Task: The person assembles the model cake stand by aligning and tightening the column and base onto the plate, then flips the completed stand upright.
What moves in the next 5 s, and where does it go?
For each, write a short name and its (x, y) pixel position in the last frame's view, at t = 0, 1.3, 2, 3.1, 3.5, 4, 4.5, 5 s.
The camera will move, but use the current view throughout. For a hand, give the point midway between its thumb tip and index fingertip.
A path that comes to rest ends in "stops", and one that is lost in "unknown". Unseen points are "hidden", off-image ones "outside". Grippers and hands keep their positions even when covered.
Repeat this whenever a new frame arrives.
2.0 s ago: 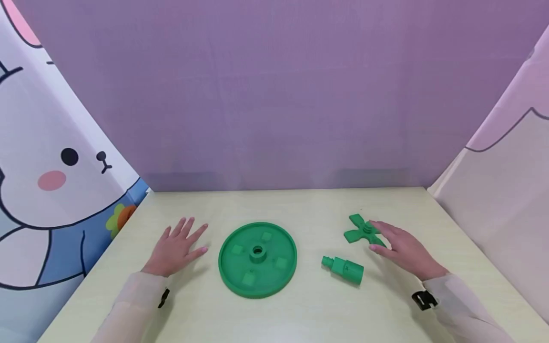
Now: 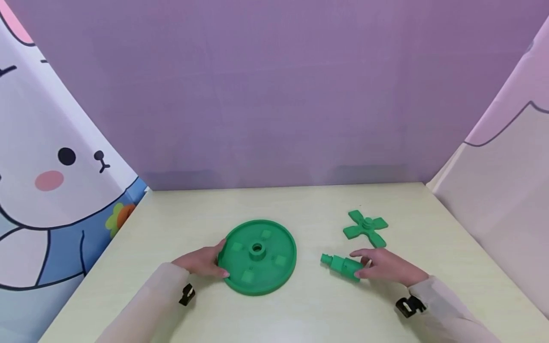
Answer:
green cylindrical column: (343, 267) (337, 254) (321, 241) (288, 237) (281, 236) (277, 235) (273, 233) (271, 234)
right hand: (351, 268) (341, 255) (326, 242) (294, 237) (285, 236) (279, 232) (273, 229) (271, 229)

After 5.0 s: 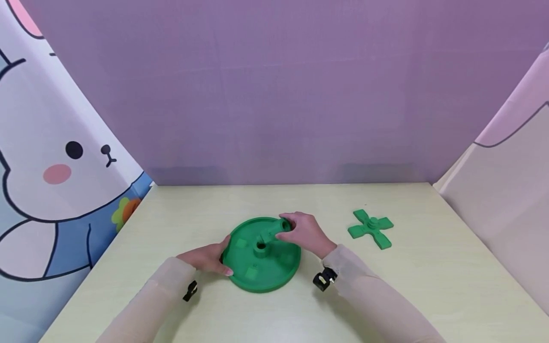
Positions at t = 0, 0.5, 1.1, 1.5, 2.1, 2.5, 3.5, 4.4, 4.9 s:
green cylindrical column: (275, 232) (273, 234) (269, 235) (265, 235) (261, 237) stops
right hand: (275, 227) (273, 228) (266, 228) (261, 227) (254, 228) (258, 225) stops

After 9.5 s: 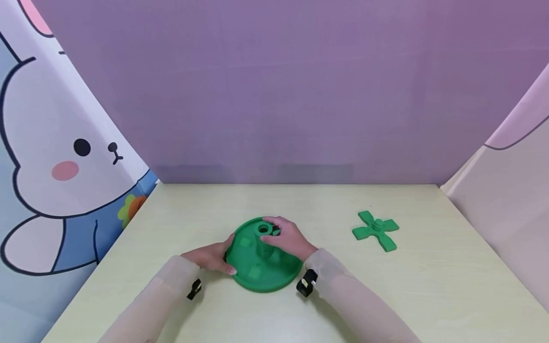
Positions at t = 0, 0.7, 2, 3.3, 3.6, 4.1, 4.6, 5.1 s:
right hand: (259, 229) (261, 227) (260, 229) (259, 230) (259, 231) (268, 230) (312, 230) (346, 232)

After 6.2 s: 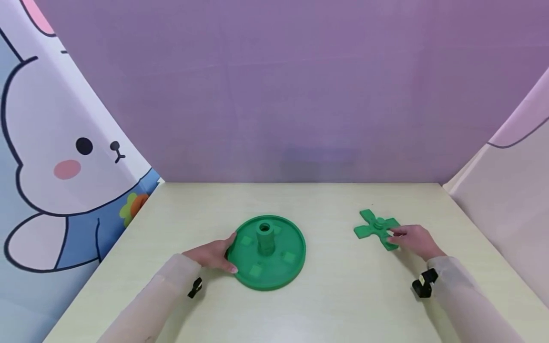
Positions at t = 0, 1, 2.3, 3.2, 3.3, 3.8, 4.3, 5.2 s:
green cross-shaped base: (377, 228) (372, 230) (360, 245) (354, 238) (353, 234) (342, 225) (323, 217) (290, 211)
right hand: (387, 236) (383, 239) (369, 249) (361, 240) (360, 237) (347, 230) (328, 222) (296, 215)

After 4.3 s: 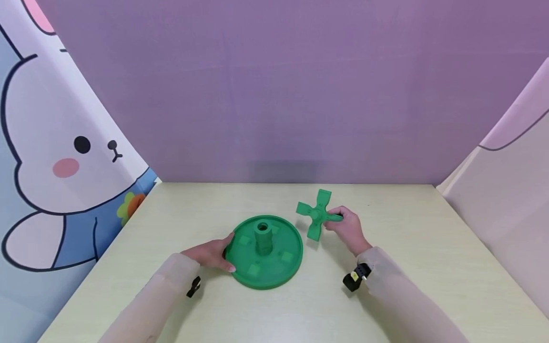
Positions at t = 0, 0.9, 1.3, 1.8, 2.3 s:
green cross-shaped base: (319, 214) (287, 209) (275, 208) (267, 209) (264, 212)
right hand: (324, 220) (293, 213) (282, 213) (274, 218) (270, 220)

